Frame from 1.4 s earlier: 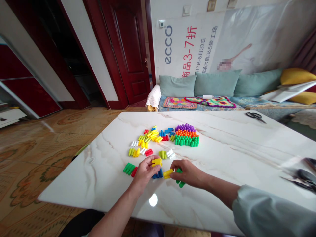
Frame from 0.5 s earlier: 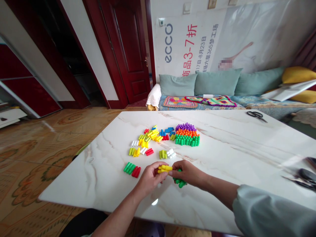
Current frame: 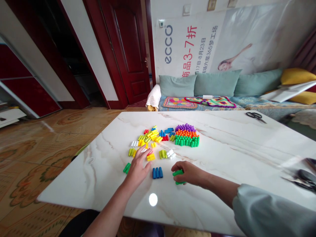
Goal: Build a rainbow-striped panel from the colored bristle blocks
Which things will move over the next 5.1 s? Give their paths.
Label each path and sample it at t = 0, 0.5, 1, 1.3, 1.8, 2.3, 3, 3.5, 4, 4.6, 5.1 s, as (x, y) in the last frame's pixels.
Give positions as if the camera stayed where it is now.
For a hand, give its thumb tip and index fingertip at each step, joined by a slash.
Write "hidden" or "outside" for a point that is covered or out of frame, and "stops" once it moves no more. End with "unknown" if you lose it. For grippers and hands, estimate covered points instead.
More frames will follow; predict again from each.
green bristle block: (178, 175) (177, 177) (179, 164) (187, 153) (186, 152) (179, 148) (178, 143) stops
green bristle block: (127, 168) (141, 166) (149, 156) (149, 156) (149, 156) (149, 156) (149, 156) (149, 156) (148, 155) (148, 158) (167, 166)
red bristle block: (142, 171) (146, 170) (157, 166) (155, 161) stops
blue three-peg block: (157, 172) (157, 172) (165, 174) (171, 161) stops
left hand: (149, 160)/(151, 150) (146, 176)/(144, 161) (165, 181)/(165, 183) (170, 186)/(171, 171) (169, 184)/(171, 170) unknown
right hand: (175, 179)/(173, 173) (176, 181)/(173, 173) (178, 167)/(177, 163) (189, 157)/(187, 153) (189, 155)/(191, 159) (182, 157)/(179, 155) (180, 160)/(173, 149) (182, 159)/(175, 150) (183, 162)/(175, 155) (184, 162)/(176, 155) (164, 171)/(163, 167)

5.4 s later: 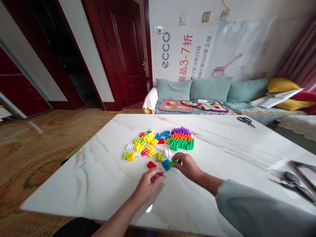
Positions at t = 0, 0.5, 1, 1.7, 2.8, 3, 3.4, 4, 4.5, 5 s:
green bristle block: (173, 163) (184, 152) (183, 149) stops
red bristle block: (161, 141) (161, 141) (161, 141) (161, 141) (161, 141) (161, 141) (161, 141) (160, 148) (165, 158) (165, 158)
yellow bristle block: (131, 156) (131, 156) (131, 156) (131, 156) (141, 167) (137, 176) stops
lime green bristle block: (126, 155) (126, 155) (126, 155) (126, 155) (137, 159) hidden hidden hidden hidden hidden
left hand: (163, 177)/(164, 173) (162, 180)/(165, 177) (162, 180)/(165, 178) (162, 180)/(166, 178) (142, 157)/(144, 153) (149, 149)/(151, 144) (168, 135)/(170, 129) (162, 143)/(165, 138) (146, 136)/(147, 134) (143, 137)/(140, 142)
right hand: (173, 164)/(172, 163) (187, 154)/(189, 155) (186, 159)/(184, 155) (182, 160)/(181, 152) (183, 163)/(180, 161) stops

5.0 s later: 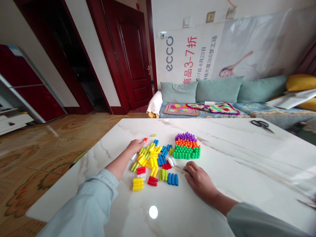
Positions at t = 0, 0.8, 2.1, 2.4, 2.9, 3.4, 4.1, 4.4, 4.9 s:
blue two-peg block: (156, 142) (158, 143) (167, 197) (186, 170) (187, 162) (181, 162) (177, 161) stops
left hand: (146, 143)/(143, 149) (159, 145)/(159, 143) (167, 199)/(166, 194) (176, 208)/(179, 192) (180, 222)/(184, 203) (175, 223)/(181, 202) (176, 218)/(180, 196) (172, 206)/(178, 197) (164, 196)/(174, 194)
right hand: (188, 174)/(184, 172) (188, 174)/(184, 173) (174, 201)/(167, 198) (189, 174)/(187, 171) (186, 166)/(185, 164) (183, 166)/(180, 160) (182, 172)/(178, 165) (177, 177)/(173, 164) (174, 189)/(169, 179)

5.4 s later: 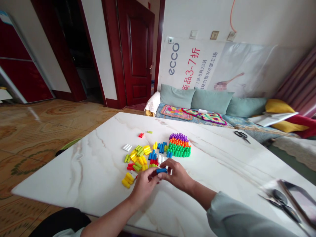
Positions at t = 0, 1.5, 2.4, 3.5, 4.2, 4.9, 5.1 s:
blue three-peg block: (161, 170) (176, 155) stops
blue three-peg block: (153, 155) (153, 155) (153, 155) (155, 158) (155, 162) (162, 156) (168, 158)
red bristle block: (154, 162) (154, 162) (154, 162) (154, 162) (157, 170) (159, 163) (163, 168)
left hand: (161, 174)/(162, 172) (161, 185)/(165, 181) (158, 180)/(164, 182) (157, 173)/(160, 163) (155, 174)/(159, 168) (153, 167)/(159, 167) (157, 172)/(164, 171)
right hand: (159, 175)/(161, 170) (176, 168)/(173, 164) (177, 171)/(172, 167) (177, 171)/(172, 165) (177, 171)/(172, 166) (168, 162)/(166, 158) (166, 160)/(168, 156)

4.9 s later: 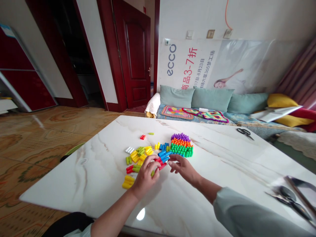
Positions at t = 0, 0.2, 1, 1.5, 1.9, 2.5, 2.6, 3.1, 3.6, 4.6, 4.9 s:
blue three-peg block: (164, 157) (170, 159) (174, 156) (162, 167) (160, 167) (171, 163) (182, 160) (187, 157) stops
blue single-peg block: hidden hidden hidden (169, 164) (175, 167) (156, 156) (156, 156) (156, 156) (156, 156) (156, 159) (156, 160)
red bristle block: (160, 164) (165, 169) (157, 164) (156, 150) stops
left hand: (156, 168)/(161, 168) (159, 174)/(167, 172) (156, 168)/(161, 162) (165, 169)/(165, 166) (162, 166)/(160, 163) (164, 175)/(164, 169) (166, 182)/(168, 176) (168, 192)/(173, 190) (168, 192)/(173, 190) (160, 154)/(167, 145) (158, 157)/(162, 151)
right hand: (170, 163)/(169, 159) (168, 161)/(170, 157) (174, 155)/(175, 155) (164, 169)/(165, 165) (173, 169)/(173, 165) (175, 164)/(174, 162) (185, 161)/(183, 160) (192, 158)/(192, 157) (186, 168)/(184, 168) (183, 177)/(183, 177) (183, 177)/(183, 176)

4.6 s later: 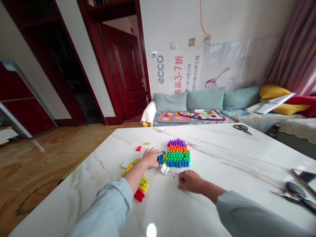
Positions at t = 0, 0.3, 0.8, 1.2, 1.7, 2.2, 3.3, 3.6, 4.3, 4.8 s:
blue single-peg block: (152, 170) (153, 171) (156, 178) (156, 178) hidden hidden hidden hidden hidden hidden
blue bristle block: (160, 159) (157, 162) (158, 164) (154, 160) (156, 181) hidden (196, 165) (192, 161) stops
lime green bristle block: (164, 157) (161, 160) (160, 161) (160, 167) (160, 178) (151, 174) (151, 174) (151, 174) (151, 174) hidden
left hand: (156, 164)/(163, 154) (155, 167)/(158, 161) (154, 165)/(159, 160) (154, 164)/(156, 160) (154, 179)/(157, 181) unknown
right hand: (182, 186)/(182, 186) (182, 186)/(182, 186) (181, 185)/(181, 185) (181, 185)/(181, 185) (160, 179)/(159, 171) (166, 179)/(164, 171) (198, 166)/(195, 164) (194, 162)/(191, 159) (198, 165)/(195, 161) (201, 166)/(197, 161)

